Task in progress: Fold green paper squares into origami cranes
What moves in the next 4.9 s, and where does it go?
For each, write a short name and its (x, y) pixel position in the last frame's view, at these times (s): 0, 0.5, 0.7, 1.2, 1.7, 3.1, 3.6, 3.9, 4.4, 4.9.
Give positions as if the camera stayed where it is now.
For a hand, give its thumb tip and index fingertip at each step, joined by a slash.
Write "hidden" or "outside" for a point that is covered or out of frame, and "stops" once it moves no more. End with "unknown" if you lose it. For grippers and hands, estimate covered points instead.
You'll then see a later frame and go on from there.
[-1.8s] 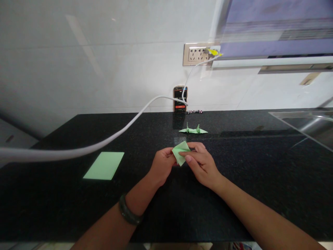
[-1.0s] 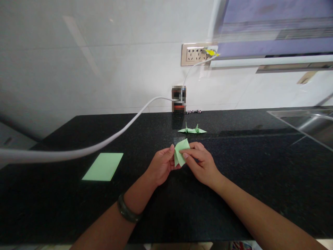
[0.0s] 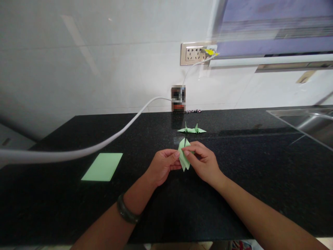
partly folded green paper crane: (184, 155) (183, 156) (182, 157) (184, 159) (184, 161) (183, 163) (183, 164) (183, 165) (184, 163) (185, 163)
left hand: (180, 152)/(184, 155) (180, 152)/(184, 155) (181, 153)/(183, 155) (183, 156)/(184, 157) (183, 156)/(184, 158) (182, 156)/(184, 158) (182, 156)/(184, 158) (182, 157)/(184, 160) stops

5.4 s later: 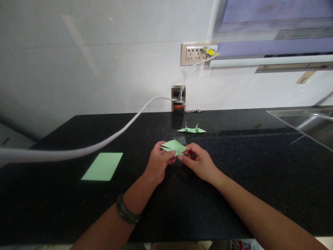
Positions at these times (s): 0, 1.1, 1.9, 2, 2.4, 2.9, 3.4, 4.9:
partly folded green paper crane: (174, 147) (177, 149) (178, 154) (178, 154) (178, 156) (178, 157) (179, 159) (179, 163)
left hand: (176, 150)/(171, 143) (178, 151)/(174, 146) (181, 156)/(177, 152) (181, 157)/(178, 152) (180, 158)/(178, 153) (181, 159)/(179, 154) (181, 152)/(185, 157) (184, 156)/(185, 162)
right hand: (181, 158)/(182, 154) (185, 153)/(184, 155) (181, 156)/(184, 158) (181, 155)/(184, 157) (183, 153)/(185, 154) stops

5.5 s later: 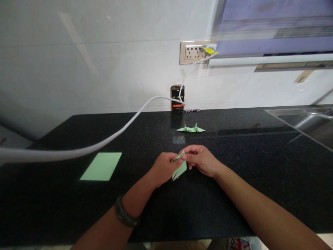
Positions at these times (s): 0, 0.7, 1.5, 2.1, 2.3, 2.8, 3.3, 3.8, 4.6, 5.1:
partly folded green paper crane: (180, 166) (180, 169) (180, 169) (176, 158) (177, 158) (177, 158) (181, 154) stops
left hand: (185, 159)/(185, 167) (186, 163)/(187, 170) (186, 162)/(190, 169) (181, 156)/(182, 150) (182, 158)/(178, 144) (182, 156)/(177, 146) (176, 150)/(180, 150) (179, 153)/(179, 156) (180, 151)/(180, 157) (181, 153)/(182, 157)
right hand: (182, 157)/(180, 155) (185, 159)/(182, 158) (185, 159)/(184, 157) (182, 152)/(183, 153) (179, 157)/(181, 154) (180, 155)/(181, 152) (183, 152)/(186, 149) (182, 154)/(186, 152) stops

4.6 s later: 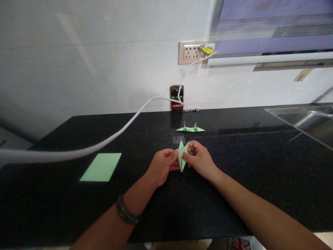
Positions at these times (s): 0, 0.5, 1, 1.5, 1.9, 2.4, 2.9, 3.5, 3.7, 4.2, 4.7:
right hand: (181, 154)/(186, 152) (181, 154)/(187, 152) (184, 150)/(184, 150) (187, 146)/(185, 151) (187, 146)/(184, 149) (186, 148)/(183, 149) (187, 146)/(184, 150) (181, 151)/(183, 151) (181, 151)/(183, 152) (185, 147)/(183, 153) (183, 150)/(183, 152)

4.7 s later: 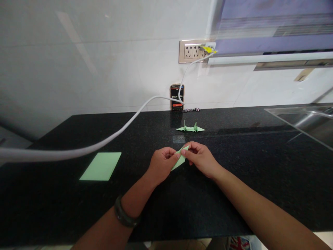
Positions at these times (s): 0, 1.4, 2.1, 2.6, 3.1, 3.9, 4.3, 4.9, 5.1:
partly folded green paper crane: (180, 158) (177, 145) (176, 159) (177, 161) (177, 162) (178, 164) (179, 162) (179, 155) (179, 154)
left hand: (181, 154)/(180, 158) (173, 146)/(173, 146) (177, 150)/(181, 151) (178, 151)/(180, 157) (178, 151)/(179, 159) (180, 153)/(183, 158) (180, 151)/(184, 157) (184, 156)/(184, 158) (181, 152)/(183, 158)

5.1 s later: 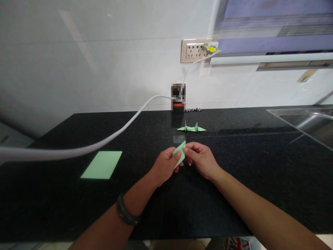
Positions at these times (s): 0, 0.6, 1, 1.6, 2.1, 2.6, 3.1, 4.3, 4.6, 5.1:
partly folded green paper crane: (180, 154) (180, 155) (182, 157) (183, 155) (182, 151) (187, 152) (191, 147) (185, 151) (184, 152) (176, 149)
left hand: (182, 152)/(184, 158) (181, 152)/(182, 162) (182, 155)/(182, 165) (182, 151)/(184, 155) (183, 155)/(183, 154) (185, 157)/(185, 162) (182, 153)/(183, 158) (182, 155)/(181, 163) (181, 156)/(178, 163) (175, 147)/(175, 148)
right hand: (184, 149)/(182, 150) (183, 151)/(186, 154) (195, 138)/(193, 148) (185, 149)/(187, 154) (183, 151)/(189, 157) (182, 154)/(183, 157) (189, 144)/(190, 148) (186, 147)/(187, 153) (196, 138)/(188, 143) (183, 151)/(185, 158)

